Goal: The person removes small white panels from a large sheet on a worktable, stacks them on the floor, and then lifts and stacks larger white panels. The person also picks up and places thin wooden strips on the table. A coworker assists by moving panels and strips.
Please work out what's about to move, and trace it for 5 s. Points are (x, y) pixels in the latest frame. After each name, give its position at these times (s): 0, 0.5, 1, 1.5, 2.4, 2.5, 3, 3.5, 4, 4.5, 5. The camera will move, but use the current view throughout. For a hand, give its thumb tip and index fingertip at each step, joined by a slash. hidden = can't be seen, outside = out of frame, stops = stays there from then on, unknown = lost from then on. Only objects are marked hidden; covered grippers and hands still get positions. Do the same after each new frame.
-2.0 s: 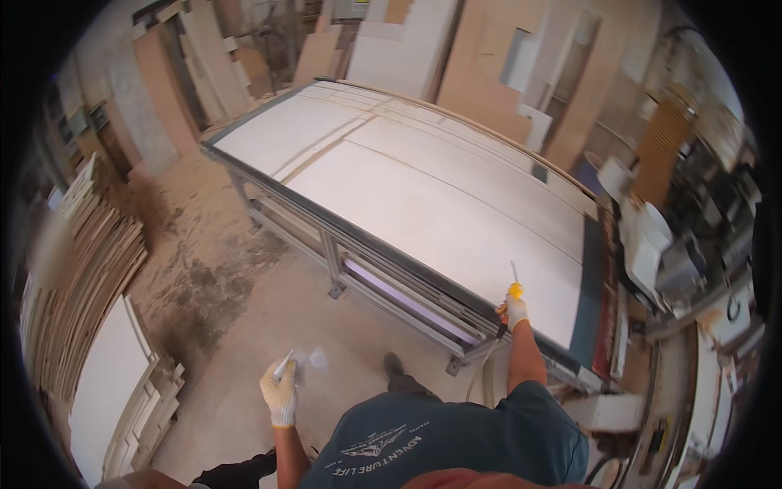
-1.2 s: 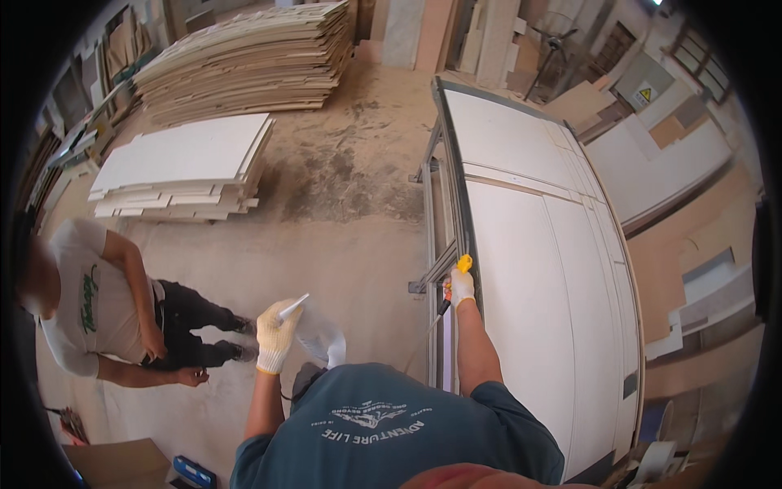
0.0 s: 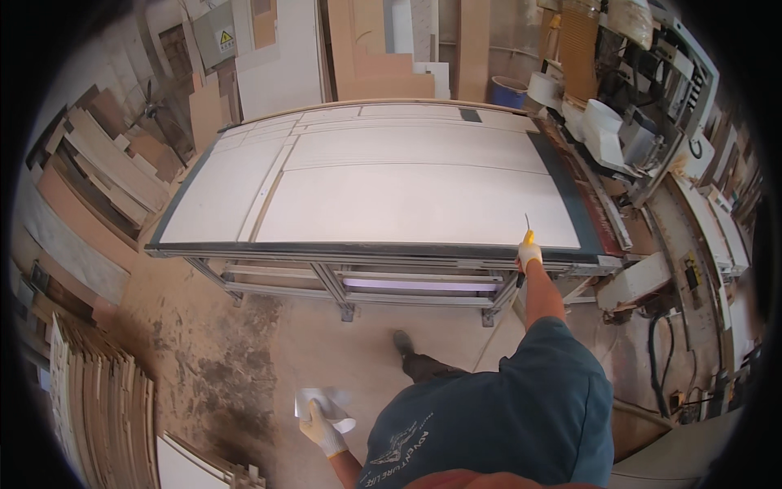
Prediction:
yellow air blow gun: (528, 240) (396, 161) (283, 201) (282, 171) (424, 236) (486, 262) (515, 362) (630, 368) (525, 448) (406, 476) (330, 473)
long white strip of label backing paper: (325, 403) (288, 344) (258, 291) (269, 284) (358, 336) (373, 347) (455, 416) (510, 430) (508, 485) outside outside
left hand: (312, 402)/(310, 396) (268, 346)/(266, 343) (242, 286)/(244, 282) (266, 284)/(269, 279) (351, 333)/(350, 328) (372, 349)/(373, 342) (456, 410)/(453, 406) (512, 432)/(509, 427) outside/(493, 487) outside outside
right hand: (520, 245)/(518, 252) (410, 187)/(411, 193) (326, 228)/(329, 234) (328, 193)/(332, 199) (439, 249)/(444, 247) (497, 270)/(501, 267) (513, 336)/(515, 329) (597, 344)/(598, 342) (464, 399)/(458, 397) (382, 429)/(382, 426) (348, 456)/(339, 448)

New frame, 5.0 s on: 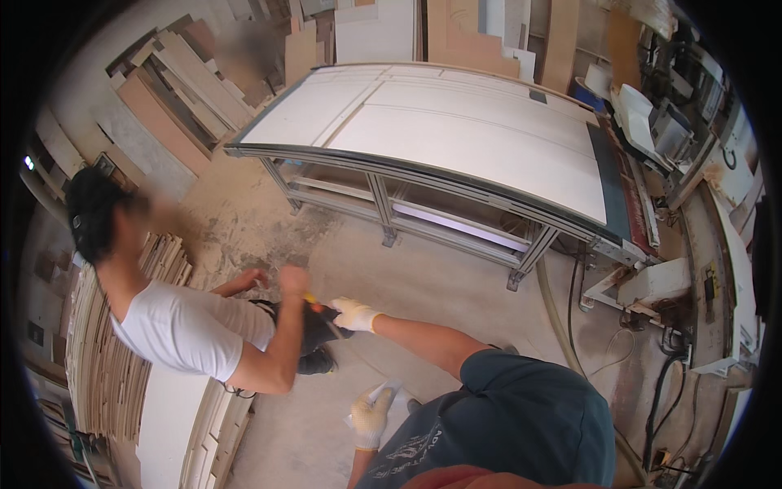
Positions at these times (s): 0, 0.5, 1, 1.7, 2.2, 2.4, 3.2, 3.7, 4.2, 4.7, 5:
yellow air blow gun: (313, 302) hidden hidden (338, 71) (338, 71) (338, 71) hidden hidden hidden hidden hidden
long white strip of label backing paper: (390, 403) (419, 256) (419, 178) (411, 114) (418, 88) (427, 87) (427, 93) (434, 148) (426, 145) (420, 144) (415, 139)
small printed sticker label: hidden hidden hidden hidden hidden hidden (419, 89) (465, 100) (480, 97) (477, 91) (475, 87)
left hand: (387, 391)/(386, 384) (419, 250)/(413, 253) (408, 170)/(412, 177) (401, 102)/(405, 108) (398, 54)/(394, 53) (405, 51)/(403, 50) (418, 81)/(421, 84) (416, 135)/(413, 140) stops
right hand: (337, 317)/(332, 309) (438, 263)/(435, 261) (448, 190)/(443, 179) (417, 110)/(413, 101) (473, 143)/(464, 139) (484, 136)/(480, 132) (425, 83)/(424, 82) (471, 99)/(470, 99) (481, 93)/(484, 95) (479, 85)/(480, 83) (487, 96)/(486, 92)

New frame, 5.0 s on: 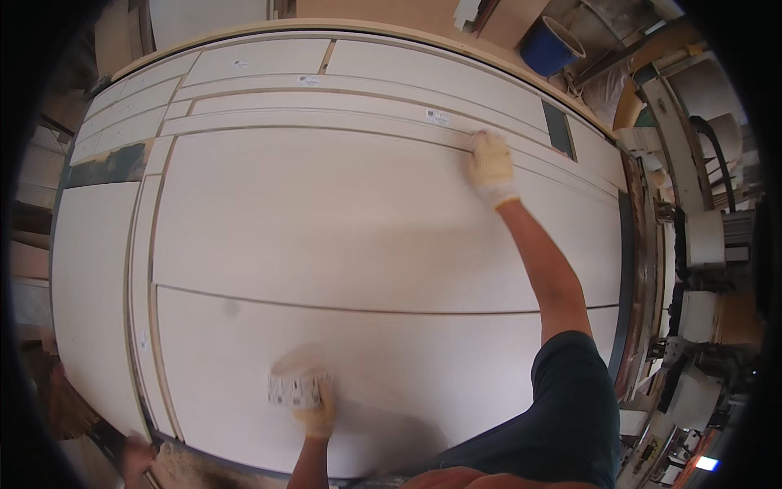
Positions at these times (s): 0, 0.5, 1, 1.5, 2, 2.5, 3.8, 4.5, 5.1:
long white strip of label backing paper: (320, 386) (407, 453) (397, 412) (340, 391) (351, 366) (389, 465) (396, 446) (406, 472) outside
small printed sticker label: hidden (384, 448) (388, 409) (451, 76) stops
small printed sticker label: hidden hidden hidden hidden hidden (355, 456) (452, 232) stops
small printed sticker label: hidden hidden hidden hidden hidden hidden (381, 450) (460, 399) hidden
left hand: (322, 381)/(318, 373) (355, 412)/(366, 395) (346, 382)/(351, 380) (339, 385)/(332, 371) (331, 379)/(335, 379) (345, 427)/(352, 415) (354, 412)/(359, 408) (378, 456)/(381, 457) (416, 478)/(421, 464)
right hand: (473, 158)/(472, 142) (409, 425)/(386, 411) (415, 381)/(411, 380) (453, 75)/(467, 76) (362, 297)/(344, 275) (378, 435)/(359, 420) (388, 424)/(366, 399) (461, 381)/(471, 370) (443, 485)/(433, 474)

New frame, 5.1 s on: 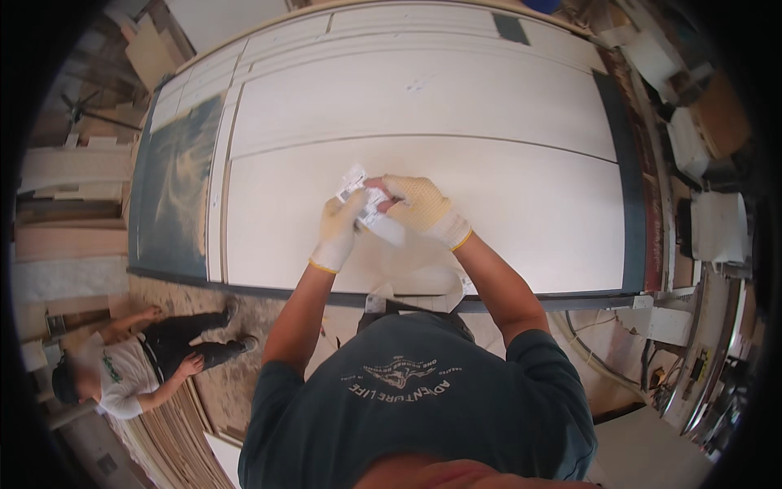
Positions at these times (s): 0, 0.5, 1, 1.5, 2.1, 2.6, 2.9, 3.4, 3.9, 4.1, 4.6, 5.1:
long white strip of label backing paper: (403, 242) (420, 183) (411, 189) (412, 186) (408, 189) (418, 217) (432, 254) (499, 304) (548, 209) (510, 203) (529, 159) (513, 216)
small printed sticker label: (373, 199) (429, 144) (433, 43) stops
small printed sticker label: hidden hidden hidden hidden hidden (408, 172) (428, 196) (535, 297) (594, 187) (570, 111) (556, 46) (555, 40)
left hand: (361, 193)/(370, 192) (388, 176)/(392, 184) (383, 210)/(379, 205) (380, 214)/(376, 210) (385, 207)/(381, 203) (408, 187)/(409, 190) (437, 214)/(437, 199) (491, 243)/(497, 239) (518, 180)/(520, 186) (482, 184)/(478, 185) (486, 195)/(487, 193) (494, 186)/(489, 188)
right hand: (384, 207)/(371, 185) (441, 141)/(440, 140) (440, 46)/(443, 48) (442, 47)/(445, 49) (457, 38)/(455, 32) (430, 187)/(432, 166) (446, 213)/(450, 198) (517, 264)/(511, 241) (578, 184)/(579, 183) (573, 113)/(572, 114) (557, 45)/(566, 45) (508, 61)/(504, 54)

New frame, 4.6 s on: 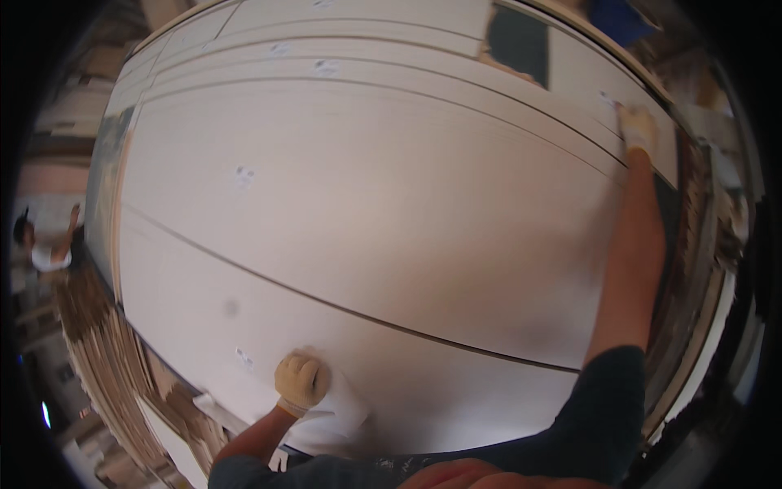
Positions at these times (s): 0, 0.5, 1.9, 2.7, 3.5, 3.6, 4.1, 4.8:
long white strip of label backing paper: (336, 410) (348, 398) (235, 438) outside outside outside outside outside
left hand: (323, 364)/(320, 366) (341, 355)/(336, 353) (159, 374)/(165, 372) outside outside outside outside (284, 478)/(283, 475)
right hand: (612, 101)/(628, 106) (459, 127)/(462, 105) outside outside outside outside outside outside

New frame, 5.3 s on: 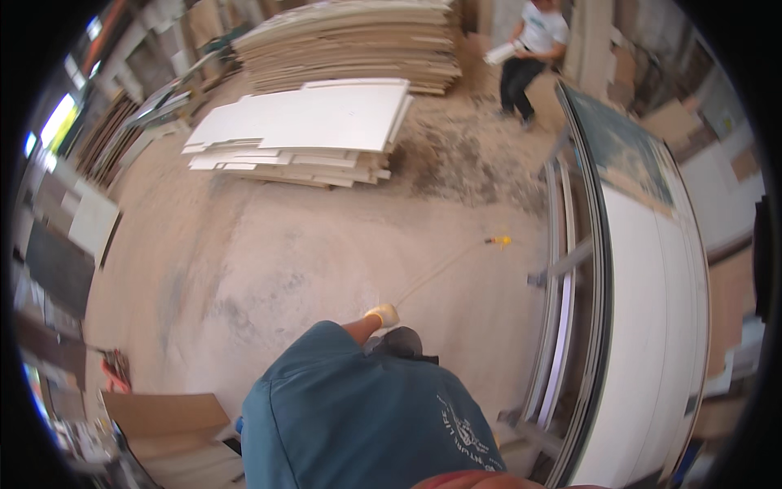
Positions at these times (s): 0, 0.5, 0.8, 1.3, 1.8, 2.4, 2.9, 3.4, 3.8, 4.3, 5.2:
large white rectangular panel: (348, 116) (348, 116) (348, 116) (348, 116) (348, 116) (348, 116) (348, 116) (348, 116) (348, 116) (323, 122) (300, 111)
left hand: (395, 319)/(391, 318) (430, 316)/(427, 317) (480, 275)/(476, 276) (573, 261)/(570, 258) (597, 243)/(593, 240) (609, 247)/(611, 238) (543, 260)/(540, 258) (418, 250)/(415, 255) (317, 266)/(320, 273) (267, 161)/(258, 165) (261, 151)/(255, 163)
right hand: (481, 424)/(478, 421) (551, 377)/(548, 372) (561, 380)/(558, 376) (597, 388)/(596, 385) (605, 387)/(610, 388) (612, 364)/(618, 368) (618, 344)/(622, 347) (492, 212)/(489, 213) (397, 165)/(400, 166) (392, 150)/(400, 151) (386, 151)/(394, 158)

